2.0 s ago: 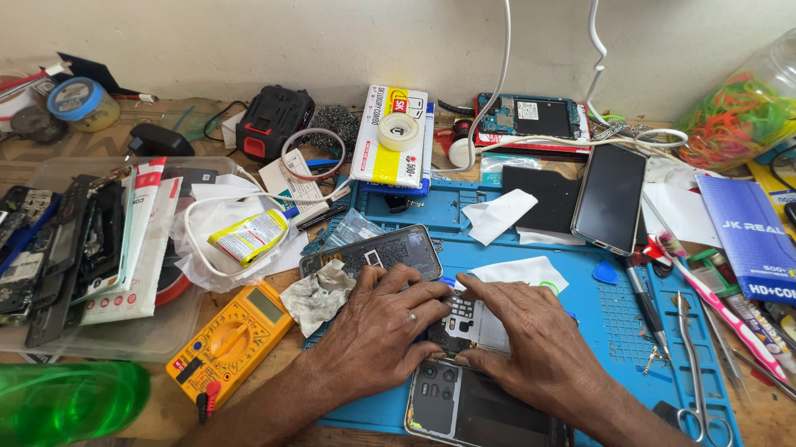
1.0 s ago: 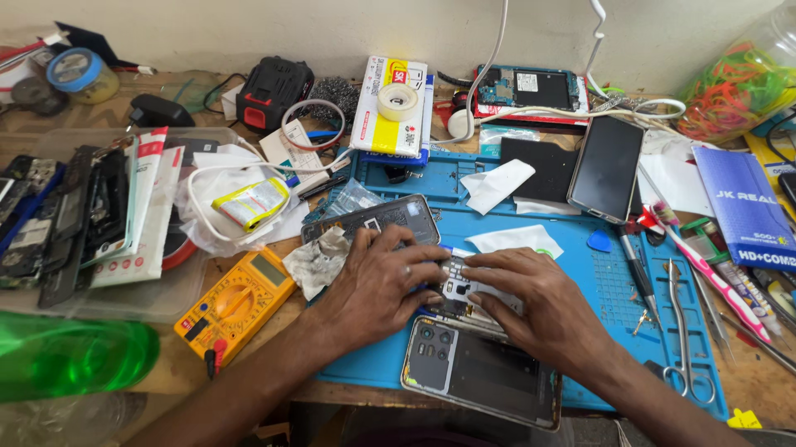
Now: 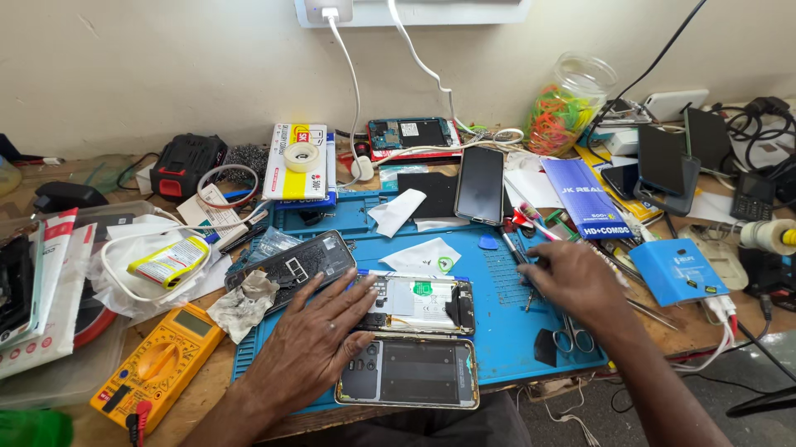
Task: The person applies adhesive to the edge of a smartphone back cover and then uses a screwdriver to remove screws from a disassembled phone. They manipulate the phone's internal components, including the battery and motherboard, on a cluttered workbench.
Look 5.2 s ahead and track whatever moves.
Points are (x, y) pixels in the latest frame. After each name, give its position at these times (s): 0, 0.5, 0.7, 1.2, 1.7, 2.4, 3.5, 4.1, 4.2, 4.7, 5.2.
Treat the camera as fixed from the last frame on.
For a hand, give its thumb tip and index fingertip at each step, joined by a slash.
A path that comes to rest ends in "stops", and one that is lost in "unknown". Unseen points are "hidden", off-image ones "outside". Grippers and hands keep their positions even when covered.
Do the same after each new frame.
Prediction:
black and silver precision screwdriver: (517, 255) (578, 278) (584, 255) (494, 217) (450, 222) (455, 216) (454, 218) (432, 229) (433, 229) (425, 233) (417, 235)
left hand: (370, 337)/(372, 293) (332, 348)/(333, 296) (327, 353)/(327, 301) (329, 347)/(323, 296) (322, 344)/(315, 295) (330, 316)/(332, 289) (387, 253)/(400, 243) (376, 243)/(384, 239) (378, 245)/(376, 233) (377, 307)/(380, 211) (378, 305)/(380, 208)
right hand: (520, 271)/(533, 256) (577, 273)/(571, 275) (584, 269)/(579, 244) (473, 237)/(524, 174) (439, 244)/(464, 183) (442, 236)/(477, 175) (440, 241)/(477, 178) (425, 251)/(448, 193) (426, 249)/(451, 191) (415, 249)/(449, 191) (409, 253)/(443, 194)

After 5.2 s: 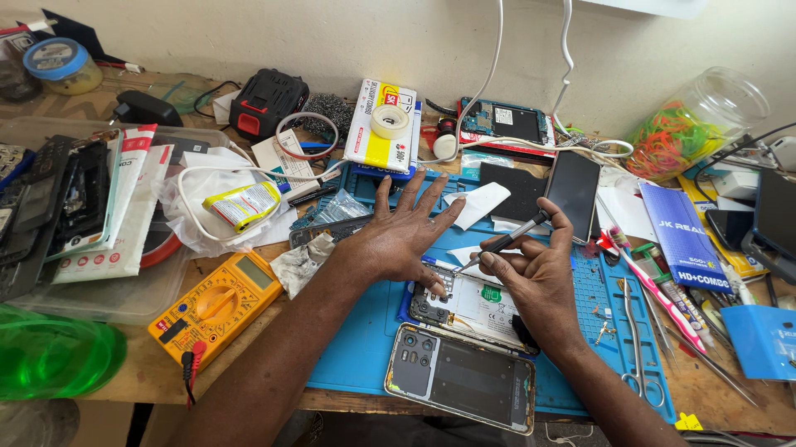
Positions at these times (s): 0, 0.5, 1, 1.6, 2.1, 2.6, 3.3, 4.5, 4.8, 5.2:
black and silver precision screwdriver: (502, 241) (502, 241) (489, 257) (475, 255) (464, 265) (474, 257) (476, 249) (501, 264) stops
left hand: (439, 301)/(460, 201) (438, 303)/(460, 201) (440, 293)/(459, 203) (426, 314)/(437, 282) (424, 315)/(436, 294) stops
right hand: (488, 258)/(539, 203) (488, 258)/(539, 203) (482, 272)/(511, 227) (471, 262)/(476, 217) (463, 270)/(464, 222) (461, 260)/(470, 207) (480, 254)/(489, 201) (506, 260)/(535, 216) (502, 264)/(529, 218) (502, 263)/(528, 218)

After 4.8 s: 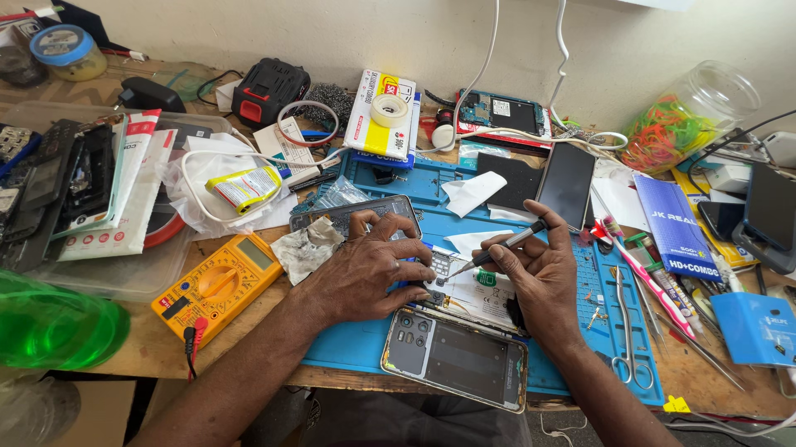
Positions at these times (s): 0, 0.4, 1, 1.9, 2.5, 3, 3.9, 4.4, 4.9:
black and silver precision screwdriver: (493, 252) (492, 252) (493, 251) (459, 260) (466, 243) (474, 247) (466, 256) (470, 257) (474, 256)
left hand: (424, 302)/(429, 282) (424, 302)/(430, 282) (425, 302)/(429, 282) (420, 304)/(426, 284) (409, 283)/(420, 256) (400, 281)/(404, 270) (392, 298)/(399, 286) (404, 285)/(397, 283) (375, 308)/(407, 290)
right hand: (498, 250)/(525, 206) (498, 249)/(524, 207) (499, 250)/(526, 208) (457, 272)/(458, 221) (452, 258)/(460, 209) (459, 268)/(465, 210) (458, 275)/(458, 216) (458, 277)/(465, 217) (461, 277)/(469, 217)

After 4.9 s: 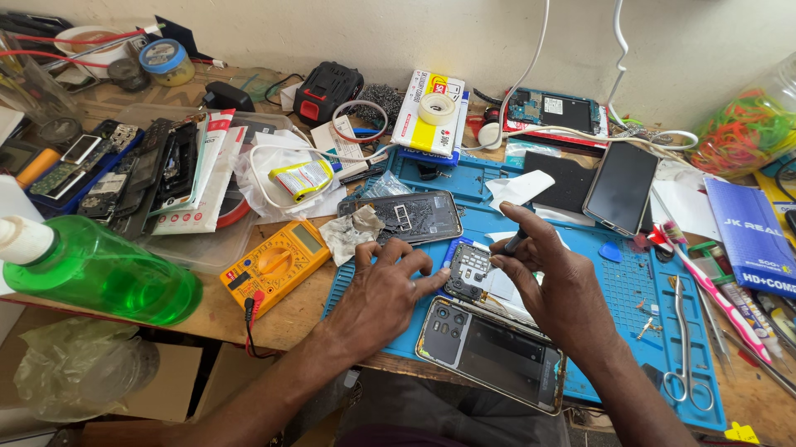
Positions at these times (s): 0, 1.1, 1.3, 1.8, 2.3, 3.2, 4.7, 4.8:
black and silver precision screwdriver: (511, 245) (503, 243) (503, 241) (584, 222) (604, 233) (592, 240) (535, 264) (535, 265)
right hand: (498, 266)/(507, 206) (492, 262)/(499, 205) (489, 258)/(502, 204) (555, 233)/(607, 180) (583, 241)/(629, 196) (587, 237)/(639, 193) (529, 271)/(563, 219) (528, 271)/(562, 220)

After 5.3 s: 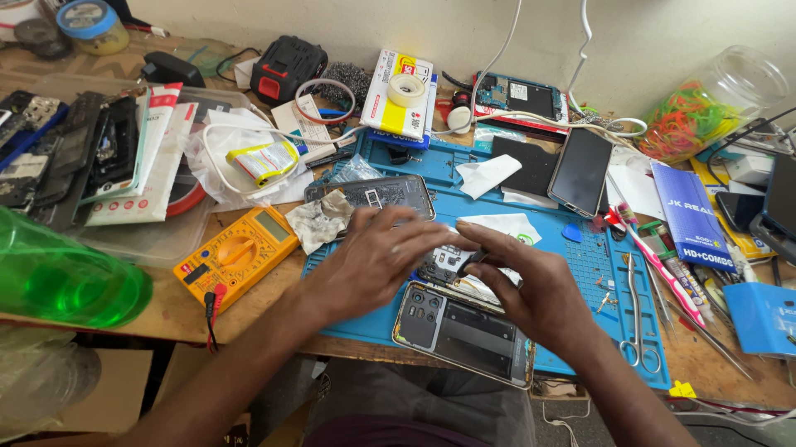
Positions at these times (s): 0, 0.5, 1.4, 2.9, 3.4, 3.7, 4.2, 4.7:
black and silver precision screwdriver: (473, 261) (474, 265) (486, 256) (605, 233) (583, 218) (555, 213) (535, 221) (465, 230)
opened phone body with exposed silver battery: (474, 274) (474, 274) (474, 274) (493, 263) (480, 272) (473, 270) stops
left hand: (417, 267)/(445, 241) (426, 270)/(446, 232) (427, 274)/(445, 233) (458, 303)/(466, 235) (438, 266)/(458, 220) (427, 223)/(441, 202) (433, 242)/(442, 214) (423, 226)/(431, 205)
right hand: (470, 275)/(468, 226) (471, 279)/(474, 229) (463, 272)/(471, 222) (635, 224)/(674, 192) (584, 220)/(637, 179) (544, 220)/(583, 176) (534, 223)/(576, 176) (465, 228)/(489, 186)

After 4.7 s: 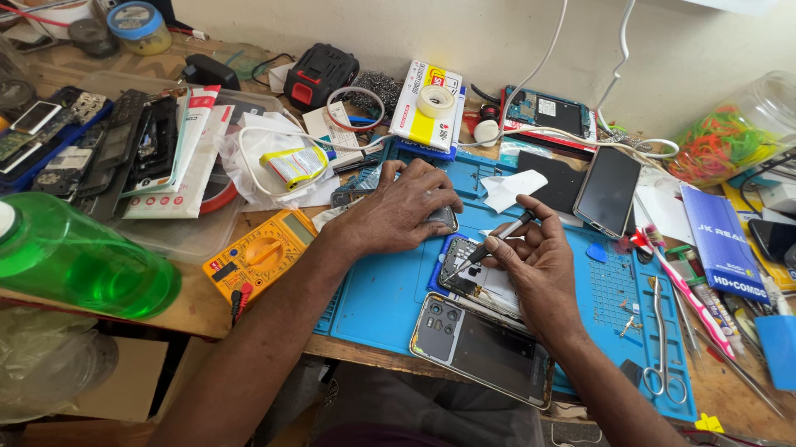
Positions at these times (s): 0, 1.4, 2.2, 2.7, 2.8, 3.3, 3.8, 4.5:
black and silver precision screwdriver: (490, 245) (508, 236) (535, 211) (516, 209) (516, 211) (531, 209) (495, 259) (489, 258)
left hand: (447, 239)/(456, 217) (452, 249)/(456, 242) (453, 185)/(441, 219) (455, 184)/(444, 220) (455, 185)/(444, 220) (455, 183)/(460, 223) (448, 277)/(474, 233) (451, 281)/(473, 228)
right hand: (491, 243)/(517, 201) (508, 235)/(539, 194) (521, 225)/(600, 184) (502, 223)/(566, 185) (501, 224)/(560, 189) (515, 221)/(585, 182) (490, 266)/(526, 216) (485, 265)/(516, 217)

